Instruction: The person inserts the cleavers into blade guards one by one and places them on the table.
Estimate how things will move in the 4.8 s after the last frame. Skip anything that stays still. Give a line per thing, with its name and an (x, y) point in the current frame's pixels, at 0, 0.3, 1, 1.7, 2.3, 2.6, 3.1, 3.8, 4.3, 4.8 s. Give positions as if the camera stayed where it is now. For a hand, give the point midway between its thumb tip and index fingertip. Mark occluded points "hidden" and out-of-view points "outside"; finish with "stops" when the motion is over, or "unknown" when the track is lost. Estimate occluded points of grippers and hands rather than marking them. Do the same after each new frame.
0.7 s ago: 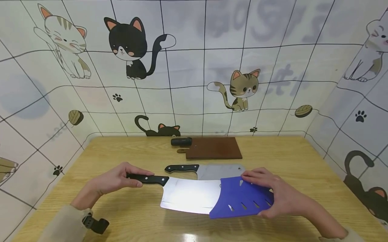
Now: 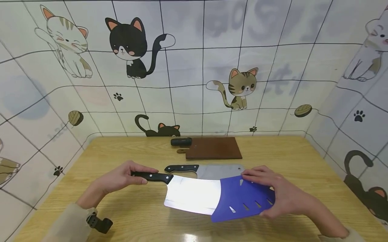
steel cleaver with black handle: (183, 190) (185, 192) (189, 187) (195, 187) (196, 188) (197, 189) (205, 186) (205, 191) (206, 206) (205, 209)
blue plastic blade guard: (245, 197) (243, 198) (238, 191) (233, 190) (233, 191) (234, 192) (226, 190) (226, 195) (227, 209) (226, 212)
left hand: (155, 178) (155, 182) (161, 180) (166, 181) (169, 182) (169, 182) (180, 181) (180, 187) (174, 196) (170, 198)
right hand: (252, 196) (251, 198) (246, 192) (241, 191) (241, 192) (241, 192) (235, 190) (233, 196) (233, 211) (233, 214)

